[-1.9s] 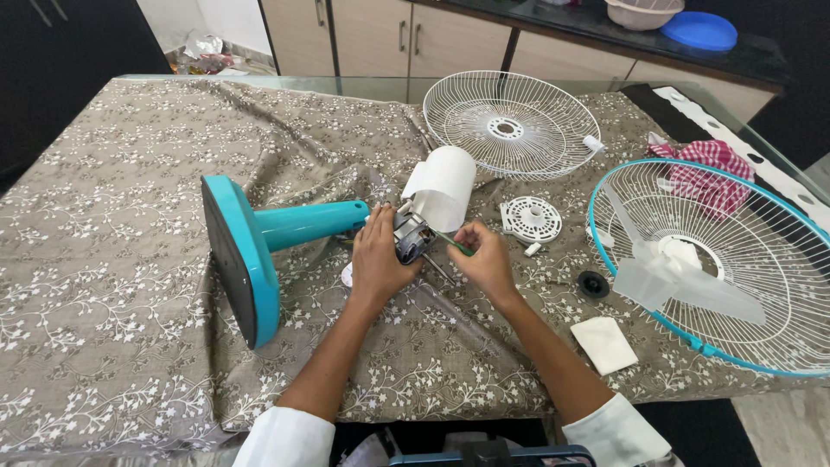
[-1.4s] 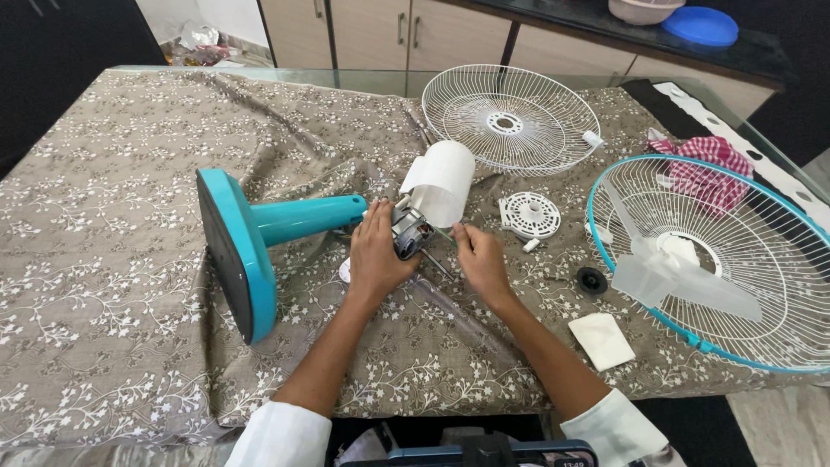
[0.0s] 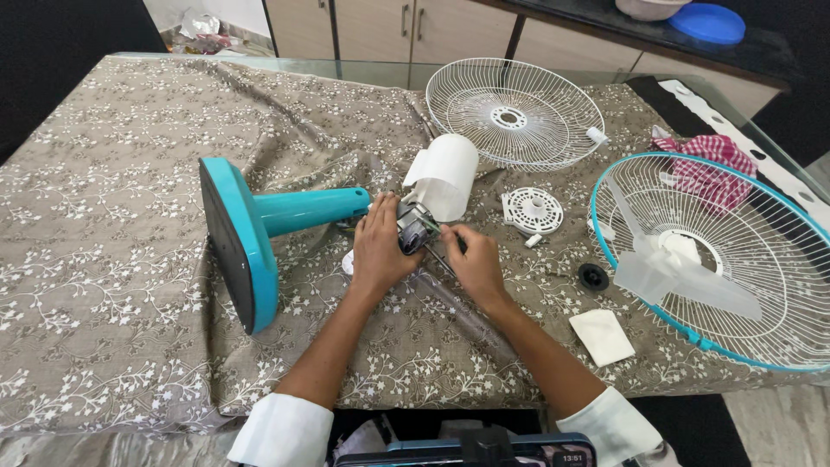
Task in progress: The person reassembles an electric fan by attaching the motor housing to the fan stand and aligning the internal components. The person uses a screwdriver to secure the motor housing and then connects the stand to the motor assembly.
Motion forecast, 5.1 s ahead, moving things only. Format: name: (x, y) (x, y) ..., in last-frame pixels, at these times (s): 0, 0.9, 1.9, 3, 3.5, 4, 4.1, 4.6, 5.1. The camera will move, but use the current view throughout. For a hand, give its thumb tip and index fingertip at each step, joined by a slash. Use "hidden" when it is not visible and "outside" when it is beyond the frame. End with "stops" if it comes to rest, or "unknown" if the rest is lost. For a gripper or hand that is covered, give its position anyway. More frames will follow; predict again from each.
green-handled screwdriver: (434, 224) (458, 237) (455, 238) (449, 231) (456, 236) (529, 263) stops
right hand: (444, 231)/(442, 241) (451, 239)/(459, 237) (450, 239)/(457, 239) (446, 230)/(451, 234) (456, 243)/(456, 238) (521, 259)/(522, 248) (518, 260)/(523, 247) (498, 224)/(510, 220) (451, 202)/(474, 185)

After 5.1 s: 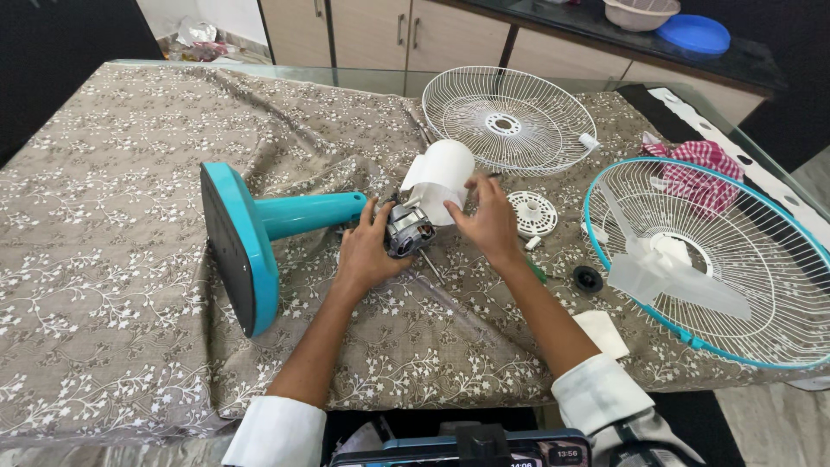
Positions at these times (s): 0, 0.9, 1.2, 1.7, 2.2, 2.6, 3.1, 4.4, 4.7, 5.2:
white motor housing: (441, 179) (447, 185) (450, 185) (447, 183) (433, 184) (428, 188) (424, 183) (413, 192) stops
metal fan motor with shaft and white bracket: (409, 231) (417, 248) (417, 247) (417, 240) (423, 238) (418, 235) (427, 245) (421, 230) stops
left hand: (408, 266)/(385, 203) (406, 281)/(419, 217) (410, 280)/(416, 217) (414, 275)/(410, 207) (419, 274)/(412, 208) (415, 271)/(408, 204) (418, 281)/(422, 214) (418, 254)/(384, 209) (423, 255)/(366, 201) (419, 251)/(372, 189)
right hand: (446, 204)/(469, 187) (479, 198)/(482, 188) (482, 201)/(487, 186) (476, 199)/(481, 186) (462, 210)/(465, 197) (456, 214)/(458, 203) (457, 211)/(461, 202) (449, 226)/(446, 195) stops

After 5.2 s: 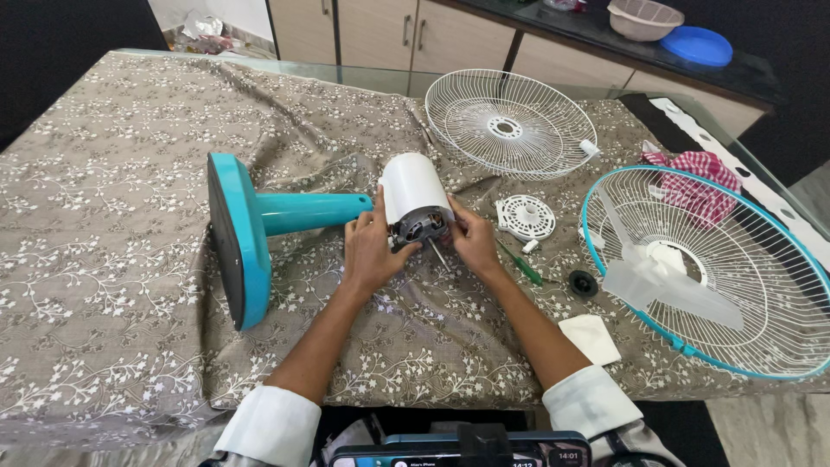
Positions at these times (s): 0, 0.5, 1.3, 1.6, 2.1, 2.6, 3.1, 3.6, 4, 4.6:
left hand: (418, 251)/(373, 188) (409, 241)/(357, 183) (409, 246)/(362, 188) (407, 250)/(366, 220) (401, 242)/(369, 210) (389, 244)/(373, 212) (397, 238)/(377, 209) (395, 240)/(378, 212) (395, 245)/(360, 189) (397, 241)/(357, 197)
right hand: (450, 226)/(445, 199) (442, 230)/(438, 201) (449, 227)/(448, 197) (450, 225)/(447, 200) (446, 225)/(442, 197) (448, 226)/(445, 196) (455, 208)/(451, 192) (455, 210)/(453, 191) (448, 217)/(443, 201) (447, 218)/(444, 197)

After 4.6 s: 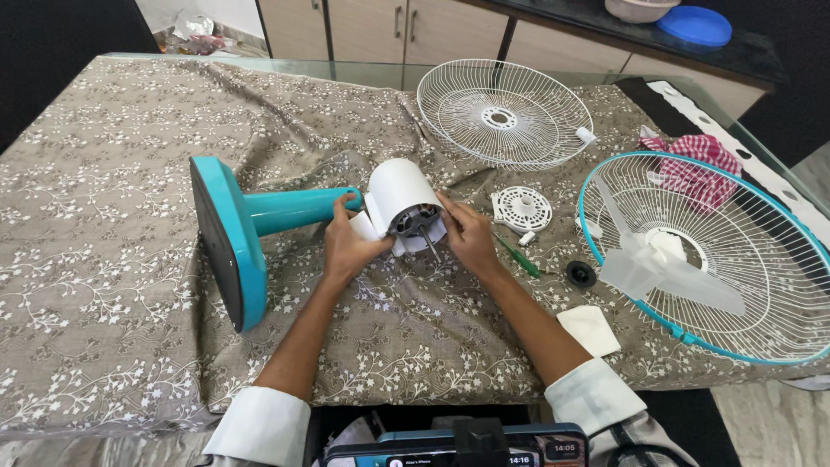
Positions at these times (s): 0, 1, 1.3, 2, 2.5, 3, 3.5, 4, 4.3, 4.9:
white motor housing: (402, 196) (408, 199) (408, 198) (407, 195) (410, 192) (432, 192) (459, 185) (444, 188) stops
metal fan motor with shaft and white bracket: (412, 222) (420, 230) (420, 229) (422, 226) (427, 222) (449, 218) (474, 209) (461, 216) stops
left hand: (392, 238)/(350, 195) (390, 245)/(364, 192) (394, 246)/(364, 205) (394, 243)/(369, 197) (391, 225)/(358, 196) (368, 216)/(364, 212) (391, 229)/(389, 219) (394, 217)/(384, 195) (395, 221)/(391, 200) (391, 218)/(392, 207)
right hand: (441, 214)/(437, 192) (420, 229)/(435, 186) (424, 224)/(438, 185) (399, 239)/(434, 177) (401, 232)/(435, 184) (426, 228)/(456, 181) (451, 213)/(480, 175) (438, 228)/(468, 180) stops

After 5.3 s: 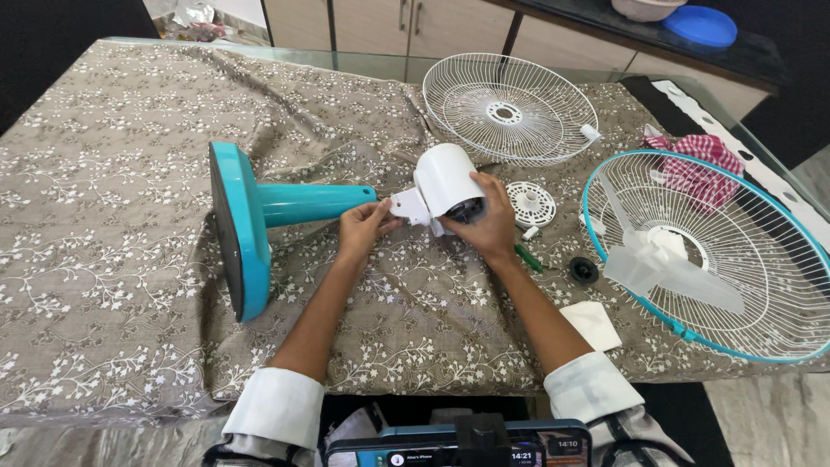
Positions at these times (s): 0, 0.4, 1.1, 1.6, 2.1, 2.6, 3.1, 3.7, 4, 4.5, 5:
teal fan stand: (258, 215) (258, 215) (258, 215) (260, 215) (252, 204) (233, 212) (235, 212) (239, 209) (249, 209) stops
left hand: (386, 201)/(392, 207) (394, 205)/(396, 197) (343, 202)/(359, 216) (325, 191)/(318, 200) (329, 183)/(321, 185) (309, 188)/(291, 196) (310, 193)/(297, 197) (309, 191)/(297, 197) (349, 197)/(362, 215) (398, 214)/(364, 193) (410, 222)/(390, 196)
right hand: (439, 221)/(473, 174) (443, 211)/(479, 172) (443, 210)/(479, 175) (442, 211)/(479, 174) (440, 213)/(478, 176) (442, 211)/(476, 171) (463, 209)/(478, 169) (476, 195)/(479, 170) (441, 208)/(463, 170) (444, 211)/(468, 166) (451, 208)/(471, 167)

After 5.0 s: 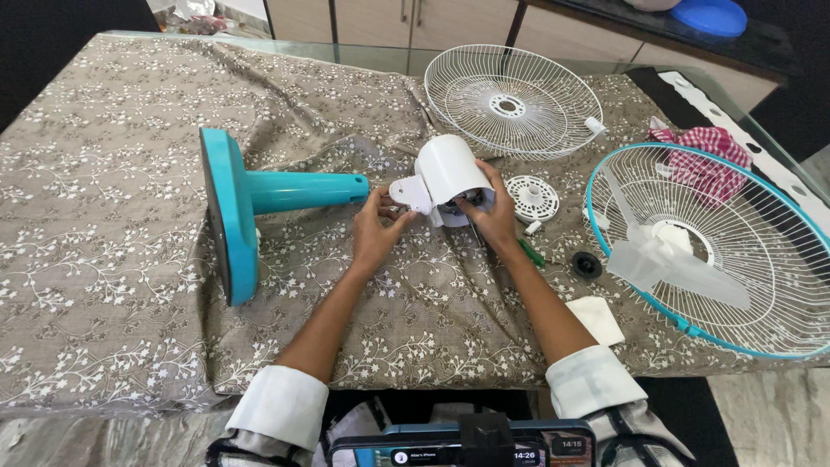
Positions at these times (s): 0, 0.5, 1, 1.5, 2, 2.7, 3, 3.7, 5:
left hand: (414, 217)/(394, 190) (417, 216)/(399, 189) (406, 215)/(403, 182) (400, 216)/(402, 187) (407, 219)/(401, 190) (416, 215)/(387, 191) (416, 216)/(393, 191) (397, 204)/(389, 177) (351, 184)/(339, 184)

